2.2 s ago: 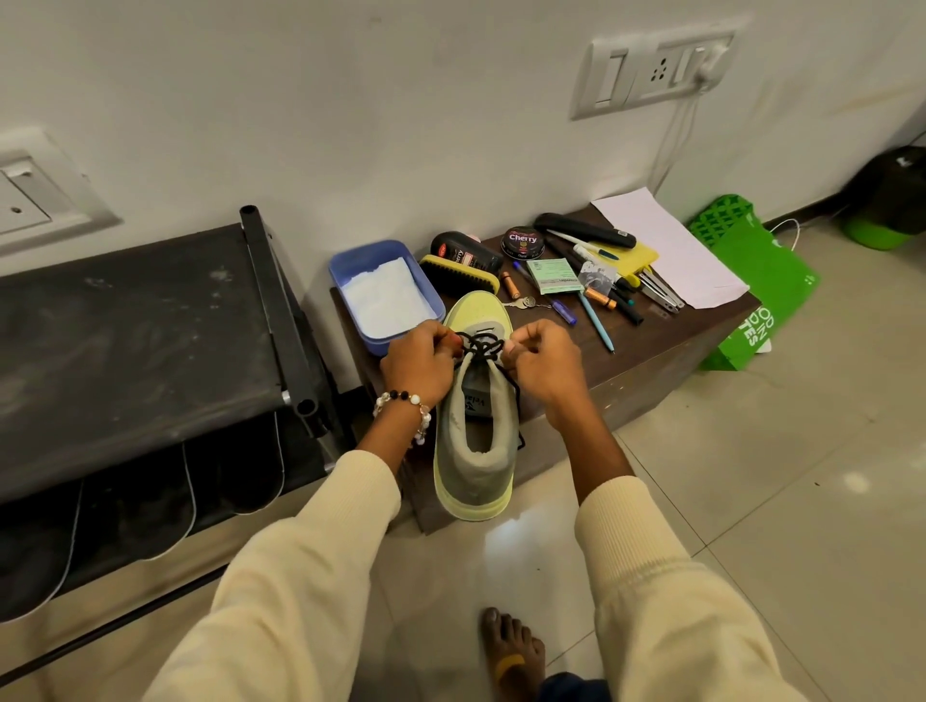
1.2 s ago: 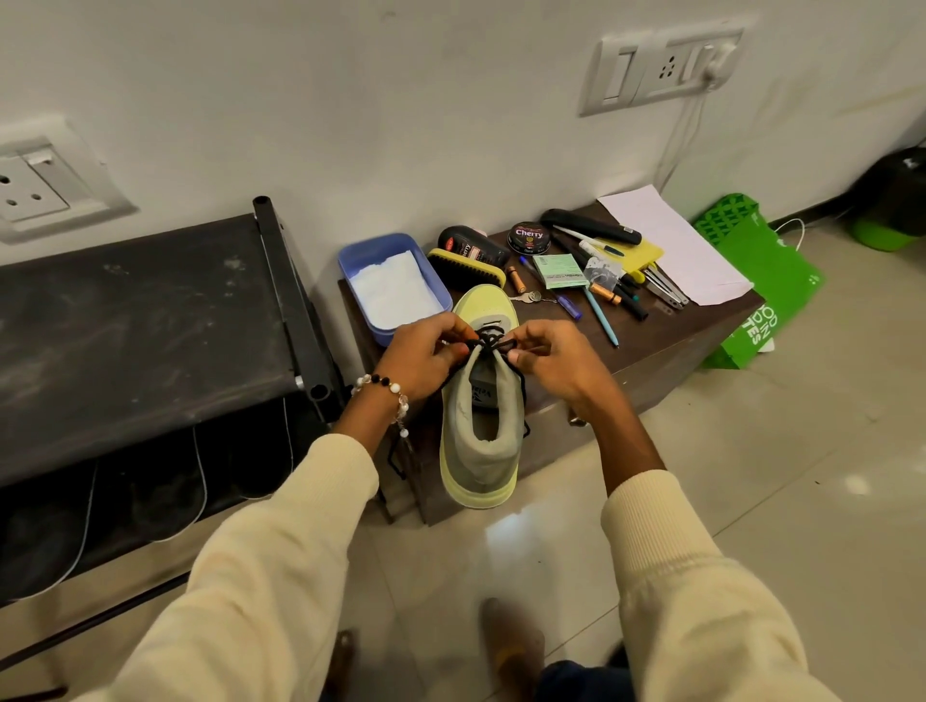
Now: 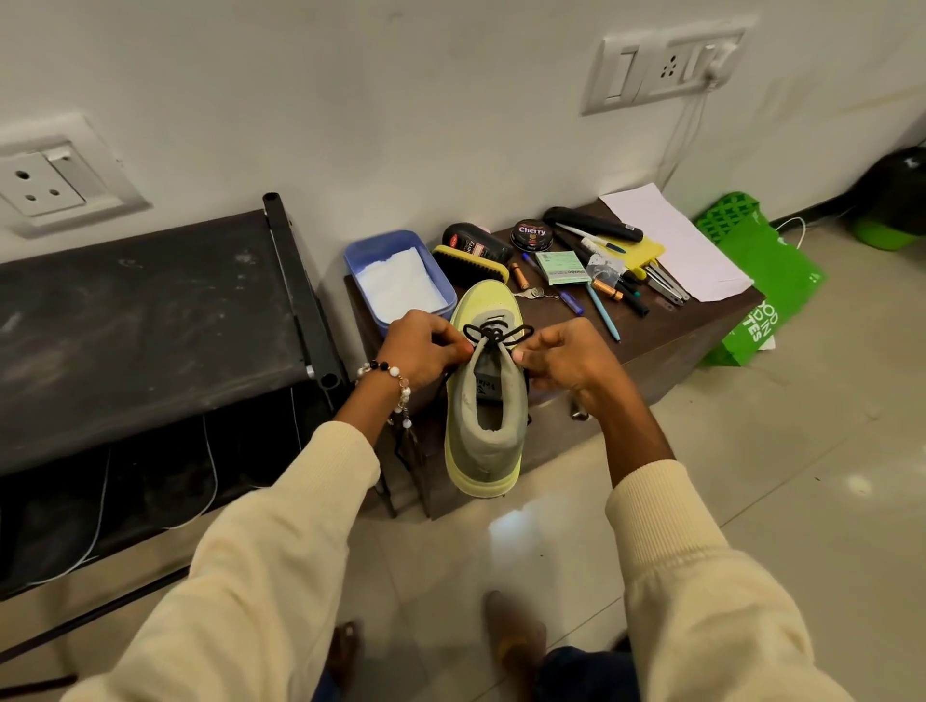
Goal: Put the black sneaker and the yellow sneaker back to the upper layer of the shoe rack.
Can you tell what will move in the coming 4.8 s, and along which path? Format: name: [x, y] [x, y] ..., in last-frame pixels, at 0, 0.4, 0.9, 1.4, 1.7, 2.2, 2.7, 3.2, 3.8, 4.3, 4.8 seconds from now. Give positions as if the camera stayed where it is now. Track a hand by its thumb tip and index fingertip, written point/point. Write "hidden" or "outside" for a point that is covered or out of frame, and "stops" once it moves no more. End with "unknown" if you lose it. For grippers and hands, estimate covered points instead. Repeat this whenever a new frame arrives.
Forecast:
black shoelace: [493, 333] [490, 339] [492, 338] [492, 337] [492, 336] [494, 330] [512, 246] [586, 84] [617, 47] [533, 142] [527, 168]
left hand: [467, 349]/[468, 347] [429, 336]/[435, 344] [451, 332]/[446, 340] [469, 338]/[466, 340] [455, 338]/[458, 345] [463, 279]/[470, 287] [501, 140]/[522, 88] outside outside outside outside
right hand: [511, 356]/[511, 357] [534, 354]/[530, 367] [526, 345]/[532, 363] [513, 343]/[521, 358] [520, 343]/[523, 361] [542, 293]/[533, 298] [605, 137]/[571, 97] outside outside [649, 76]/[644, 61] [558, 79]/[570, 72]

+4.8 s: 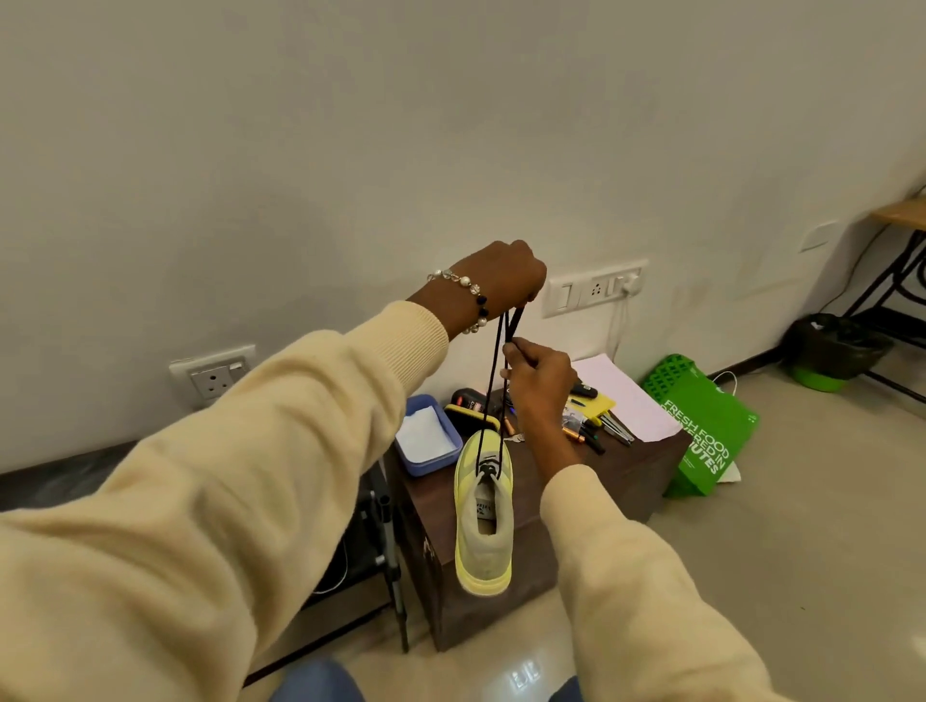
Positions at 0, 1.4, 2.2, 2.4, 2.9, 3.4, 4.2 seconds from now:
black shoelace: [496, 384] [494, 428] [478, 459] [487, 476] stops
left hand: [510, 286]/[524, 282] [491, 405]/[499, 396] [460, 472]/[457, 464] [477, 495]/[476, 494] [473, 492]/[469, 490] [476, 503]/[457, 483] [484, 493]/[464, 479]
right hand: [508, 346]/[514, 339] [531, 420]/[520, 424] [493, 456]/[487, 467] [504, 473]/[497, 472] [494, 486]/[492, 475] [488, 487]/[497, 484] [500, 488]/[505, 478]

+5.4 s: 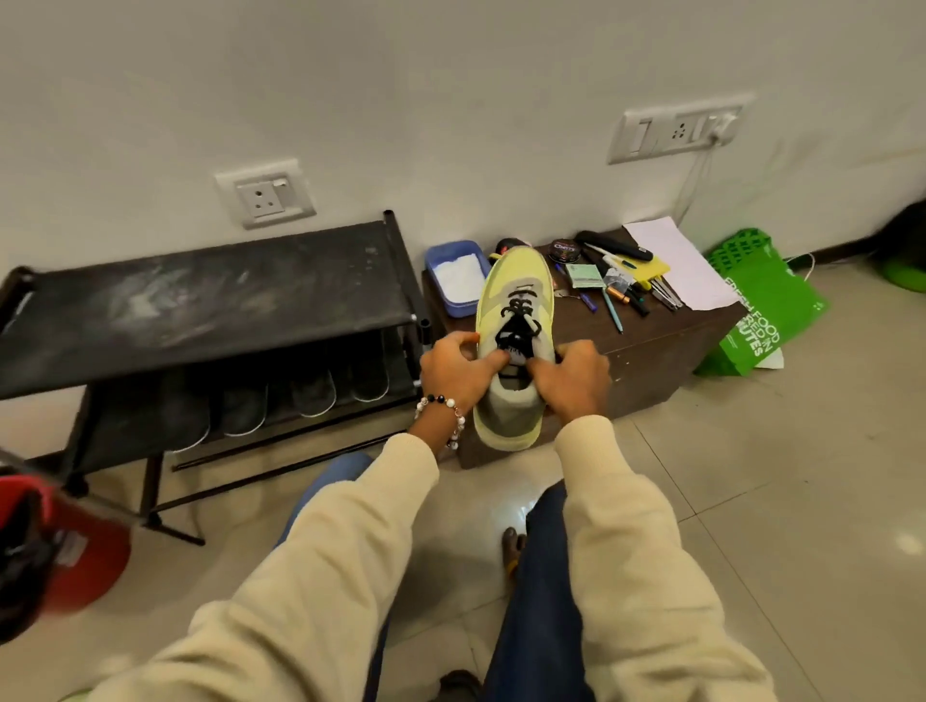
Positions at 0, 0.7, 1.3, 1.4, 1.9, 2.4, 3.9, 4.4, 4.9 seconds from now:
yellow and grey sneaker: [514, 347] outside outside outside outside outside stops
black sneaker: hidden hidden hidden hidden hidden hidden [644, 626] [622, 627] [645, 600]
black sneaker: hidden hidden hidden hidden hidden hidden [693, 680] [670, 683] [708, 648]
black shoelace: [518, 314] outside outside outside outside outside hidden hidden hidden
left hand: [509, 351]/[480, 337] outside outside outside outside outside outside/[658, 681] [592, 689]/[591, 688] [636, 656]/[636, 643]
right hand: [525, 357]/[538, 368] outside/[23, 609] outside outside outside [63, 669]/[47, 690] outside outside [667, 688]/[682, 690]

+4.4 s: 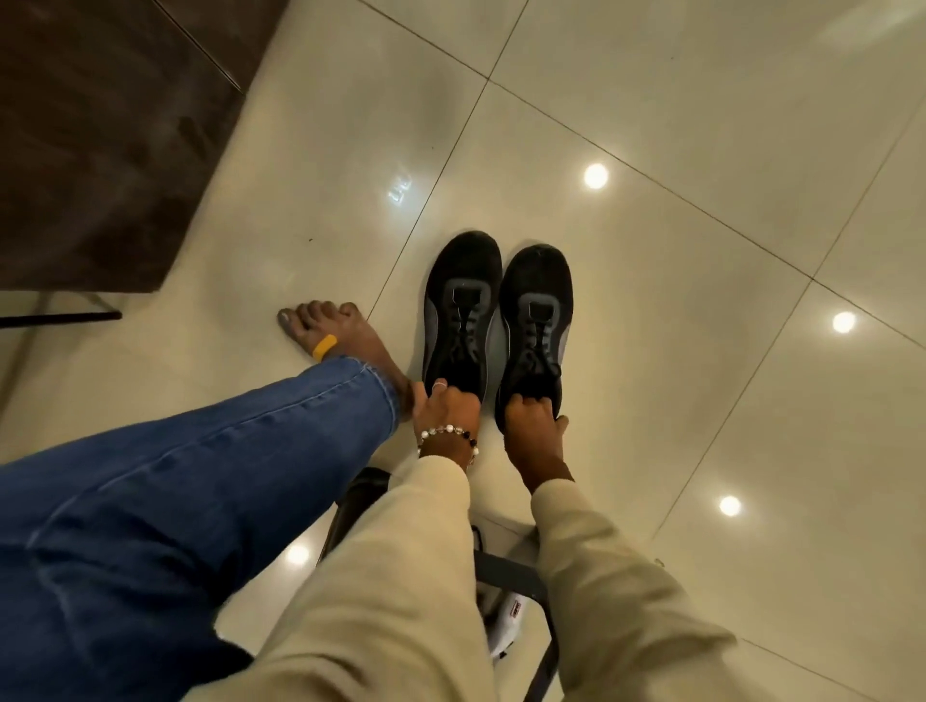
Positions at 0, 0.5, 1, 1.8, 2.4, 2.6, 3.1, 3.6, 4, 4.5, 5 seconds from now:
yellow and grey sneaker: [207, 625] [207, 625] [207, 625] [207, 625] [207, 625] [207, 625] [207, 625] [207, 625] [207, 625] [188, 647] outside
black sneaker: [460, 321] [438, 312] outside hidden hidden hidden hidden hidden hidden hidden hidden
black sneaker: [534, 333] [541, 302] outside hidden hidden hidden hidden hidden hidden hidden hidden
left hand: [459, 412]/[462, 405] [459, 398]/[456, 372] outside/[27, 330] unknown
right hand: [518, 431]/[518, 409] [515, 390]/[534, 370] [332, 345]/[373, 226] unknown

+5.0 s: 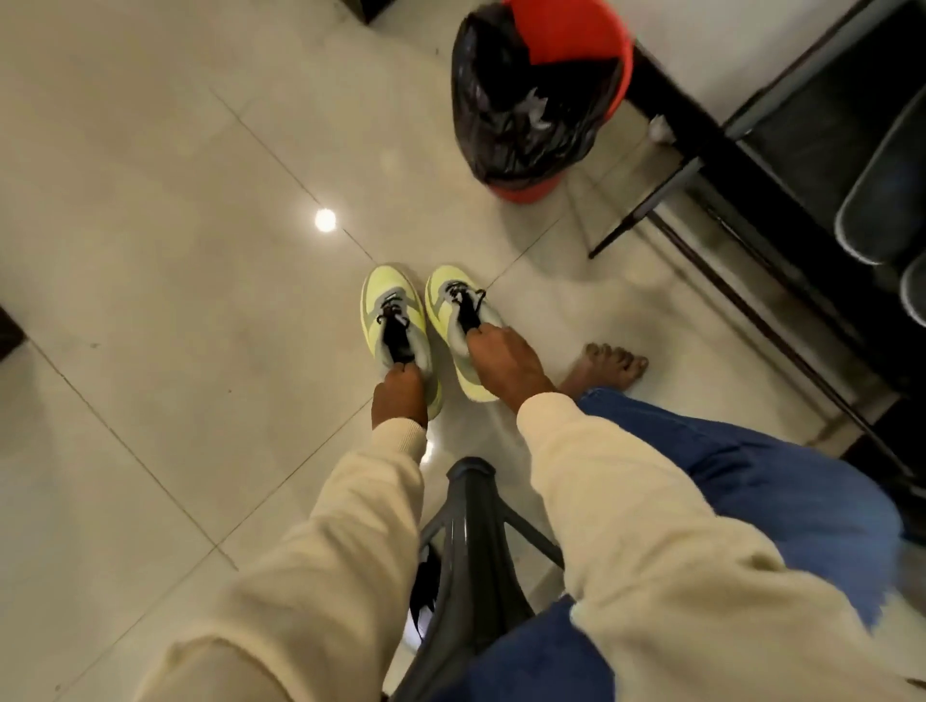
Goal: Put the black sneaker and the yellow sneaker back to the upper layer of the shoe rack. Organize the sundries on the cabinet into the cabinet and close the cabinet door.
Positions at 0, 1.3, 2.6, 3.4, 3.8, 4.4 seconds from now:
yellow and grey sneaker: [396, 330] outside outside hidden hidden outside
yellow and grey sneaker: [463, 326] outside outside outside stops
left hand: [405, 389]/[408, 377] outside outside unknown

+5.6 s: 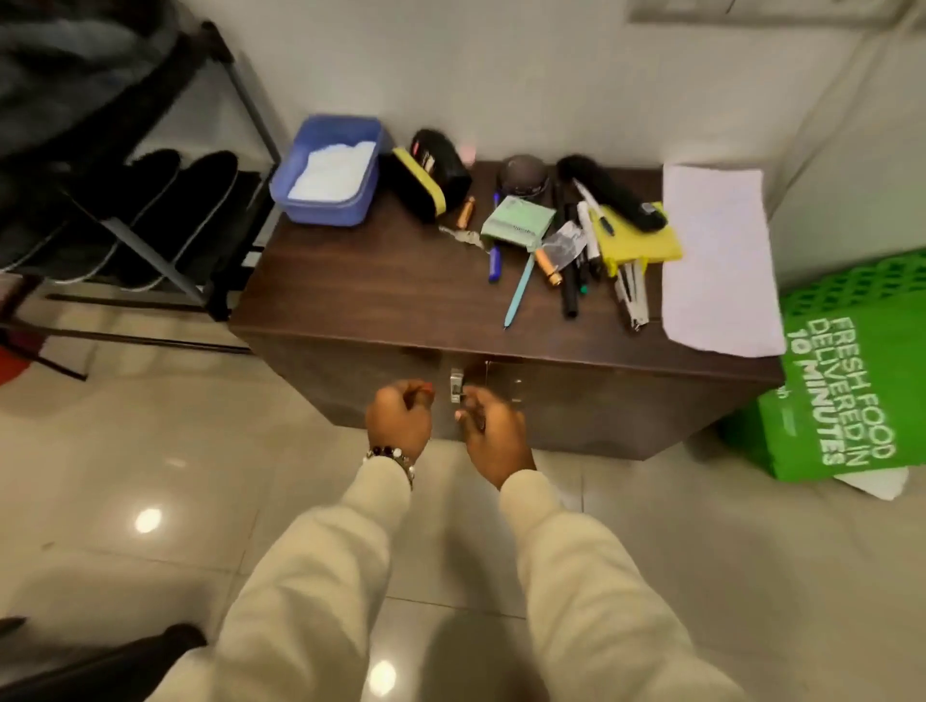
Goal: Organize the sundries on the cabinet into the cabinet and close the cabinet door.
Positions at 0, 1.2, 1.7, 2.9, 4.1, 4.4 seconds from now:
brown cabinet door with metal handle: [362, 388] [235, 563] [174, 599] outside stops
plain brown cabinet door: [622, 410] [622, 410] [622, 410] [599, 498] outside outside
left hand: [428, 387]/[431, 389] [241, 479]/[217, 424] [204, 481]/[196, 431] [533, 501]/[527, 542] [657, 535]/[686, 536] [576, 386]/[596, 387]
right hand: [462, 410]/[461, 396] [280, 553]/[284, 517] [244, 557]/[236, 508] [605, 451]/[640, 464] [834, 540]/[842, 560] [758, 414]/[754, 423]

